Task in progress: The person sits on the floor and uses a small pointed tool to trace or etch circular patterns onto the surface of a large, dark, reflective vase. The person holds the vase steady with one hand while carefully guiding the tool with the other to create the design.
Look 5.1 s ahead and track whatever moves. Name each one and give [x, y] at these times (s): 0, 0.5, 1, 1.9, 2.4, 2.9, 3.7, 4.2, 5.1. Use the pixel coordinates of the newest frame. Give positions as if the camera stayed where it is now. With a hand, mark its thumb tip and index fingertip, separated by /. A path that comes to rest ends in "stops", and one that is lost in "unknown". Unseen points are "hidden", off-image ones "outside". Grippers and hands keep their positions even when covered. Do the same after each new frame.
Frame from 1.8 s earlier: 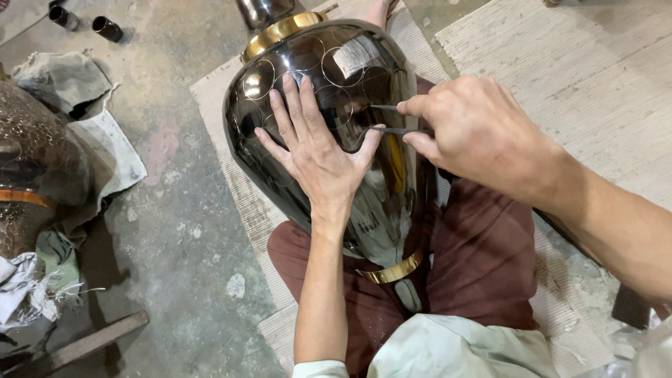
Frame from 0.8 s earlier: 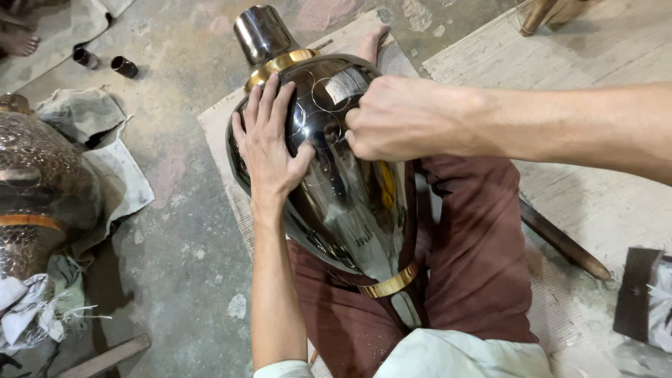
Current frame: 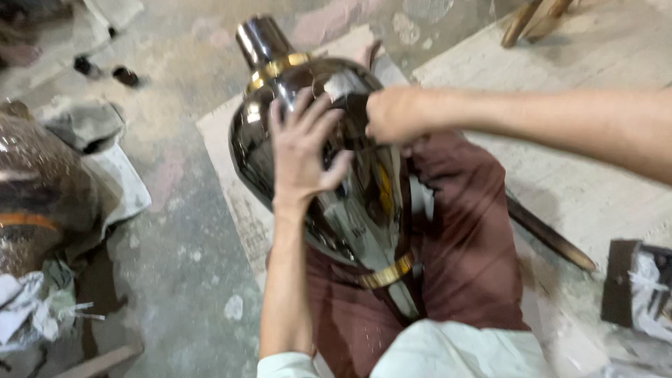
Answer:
two-pronged metal divider tool: [386, 145] [371, 123] [343, 125] [345, 146] [359, 143] [359, 142] [345, 113] [365, 59] [365, 43]
left hand: [349, 148]/[335, 111] [368, 136]/[362, 127] [313, 126]/[304, 73] [313, 131]/[307, 73] [313, 133]/[310, 71] [313, 134]/[308, 73] [318, 136]/[310, 75] [333, 154]/[272, 115] [273, 178]/[229, 165]
right hand: [367, 128]/[393, 137] [362, 125]/[356, 118] [358, 128]/[353, 134] [367, 155]/[371, 155] [375, 144]/[387, 135] [378, 148]/[386, 144] [377, 117]/[385, 110] [362, 62]/[357, 30] [352, 46]/[350, 67]

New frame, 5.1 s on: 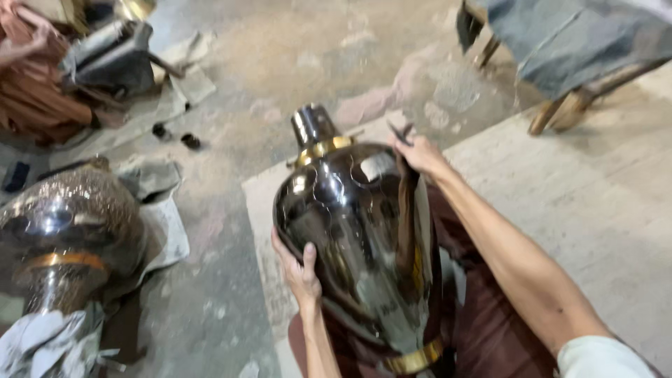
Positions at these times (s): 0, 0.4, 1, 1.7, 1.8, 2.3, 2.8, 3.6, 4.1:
two-pronged metal divider tool: [402, 134] [382, 151] [419, 212] [415, 213] [415, 213] [416, 214] [413, 213] [392, 211] [401, 212]
left hand: [311, 247]/[272, 230] [287, 252]/[273, 232] [396, 223]/[332, 181] [394, 222]/[329, 185] [395, 221]/[329, 185] [393, 221]/[332, 185] [393, 221]/[337, 185] stops
right hand: [390, 136]/[388, 152] [382, 156]/[382, 148] [426, 230]/[423, 202] [421, 228]/[413, 205] [419, 227]/[412, 203] [419, 227]/[416, 203] [417, 226]/[413, 201] [422, 209]/[401, 205] [418, 218]/[408, 207]

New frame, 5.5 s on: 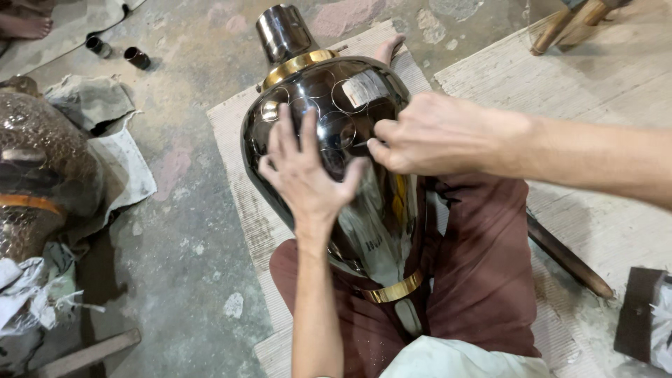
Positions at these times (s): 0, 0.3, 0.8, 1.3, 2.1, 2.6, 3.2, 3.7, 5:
large glossy dark vase with gold bands: [336, 168] [335, 164] [333, 170] [334, 177] [329, 167] [327, 162] [329, 162] [339, 153] [339, 158]
two-pronged metal divider tool: [374, 142] [363, 138] [388, 141] [418, 153] [367, 136] [366, 139] [385, 160] [376, 116] [435, 122]
left hand: [359, 163]/[308, 110] [336, 160]/[294, 102] [333, 167]/[292, 109] [391, 178]/[377, 136] [323, 125]/[309, 73] [329, 134]/[321, 82] [328, 139]/[328, 86] [330, 156]/[281, 126] [343, 175]/[268, 142]
right hand: [401, 144]/[383, 131] [377, 141]/[401, 111] [397, 142]/[427, 146] [391, 142]/[411, 160] [394, 141]/[383, 143] [386, 135]/[374, 139] [408, 157]/[383, 147] [421, 112]/[370, 99] [430, 143]/[419, 96]

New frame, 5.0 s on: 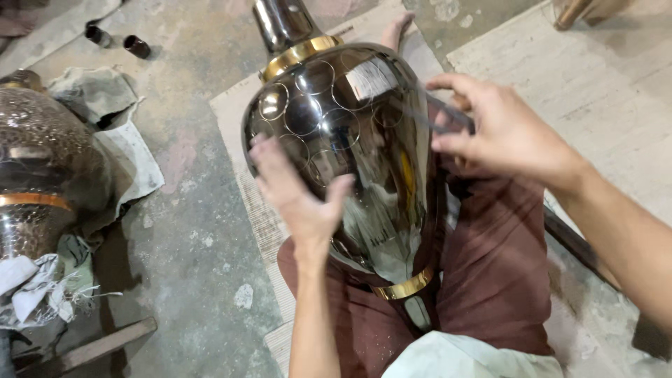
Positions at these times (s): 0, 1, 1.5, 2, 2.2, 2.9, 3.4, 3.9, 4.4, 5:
large glossy dark vase with gold bands: [341, 158] [345, 165] [344, 179] [343, 184] [342, 183] [343, 183] [343, 187] [340, 184] stops
two-pronged metal divider tool: [445, 118] [414, 144] [405, 143] [410, 148] [410, 146] [383, 142] [370, 143] [379, 143] [378, 146] [366, 153]
left hand: [346, 176]/[266, 142] [385, 154]/[326, 95] [383, 156]/[325, 94] [384, 156]/[325, 99] [385, 156]/[324, 99] [385, 155]/[325, 101] [382, 156]/[324, 103] [383, 157]/[324, 104] [382, 158]/[324, 105] [368, 165]/[324, 100]
right hand: [440, 141]/[428, 89] [432, 161]/[412, 129] [431, 162]/[404, 128] [425, 162]/[402, 131] [425, 164]/[405, 130] [416, 155]/[398, 145] [407, 148]/[390, 142] [408, 153]/[398, 143] [407, 148]/[398, 142] [392, 157]/[387, 142]

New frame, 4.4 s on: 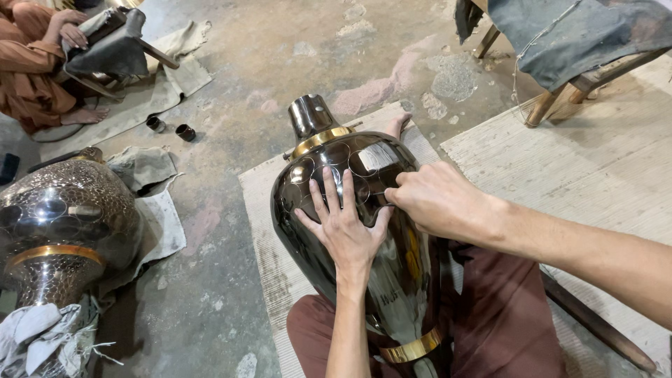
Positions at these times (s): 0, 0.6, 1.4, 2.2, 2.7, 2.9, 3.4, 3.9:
large glossy dark vase with gold bands: [355, 232] [356, 229] [354, 231] [353, 224] [349, 220] [350, 220] [354, 218] [357, 220]
two-pronged metal divider tool: [386, 200] [377, 205] [391, 208] [400, 198] [394, 207] [391, 210] [393, 194] [421, 120]
left hand: [389, 212]/[346, 170] [378, 218]/[346, 167] [378, 224]/[351, 170] [378, 196]/[361, 164] [350, 181]/[335, 145] [348, 185]/[335, 145] [343, 187]/[331, 150] [310, 208]/[280, 190]
right hand: [409, 201]/[402, 197] [397, 208]/[393, 197] [406, 210]/[414, 211] [404, 188]/[400, 196] [384, 211]/[392, 212] [414, 213]/[384, 208] [420, 187]/[427, 173] [425, 137]/[420, 134]

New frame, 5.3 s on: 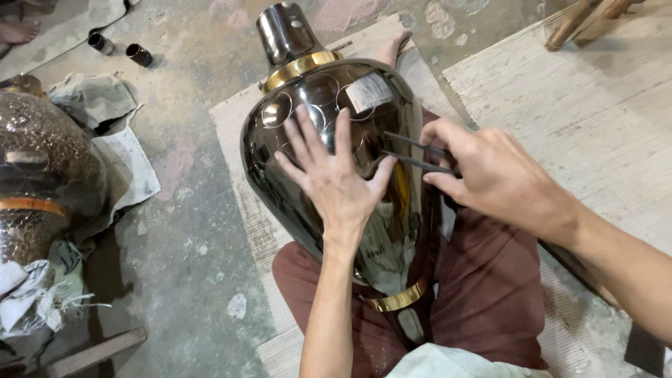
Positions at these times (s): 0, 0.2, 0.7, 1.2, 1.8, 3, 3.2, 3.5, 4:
large glossy dark vase with gold bands: [339, 173] [339, 169] [336, 170] [336, 171] [333, 172] [336, 178] [336, 181] [341, 187] [343, 192]
two-pronged metal divider tool: [422, 154] [417, 155] [409, 152] [410, 153] [380, 151] [365, 149] [384, 148] [385, 161] [426, 160]
left hand: [391, 161]/[341, 108] [387, 161]/[338, 112] [387, 160]/[338, 113] [387, 159]/[337, 114] [380, 162]/[337, 114] [355, 173]/[334, 111] [346, 181]/[334, 111] [352, 181]/[336, 113] [410, 165]/[399, 144]
right hand: [432, 173]/[428, 142] [423, 172]/[418, 140] [417, 172]/[413, 143] [413, 173]/[413, 142] [415, 155]/[390, 145] [393, 148]/[389, 133] [412, 143]/[399, 124] [416, 171]/[429, 176] [402, 146]/[430, 162]

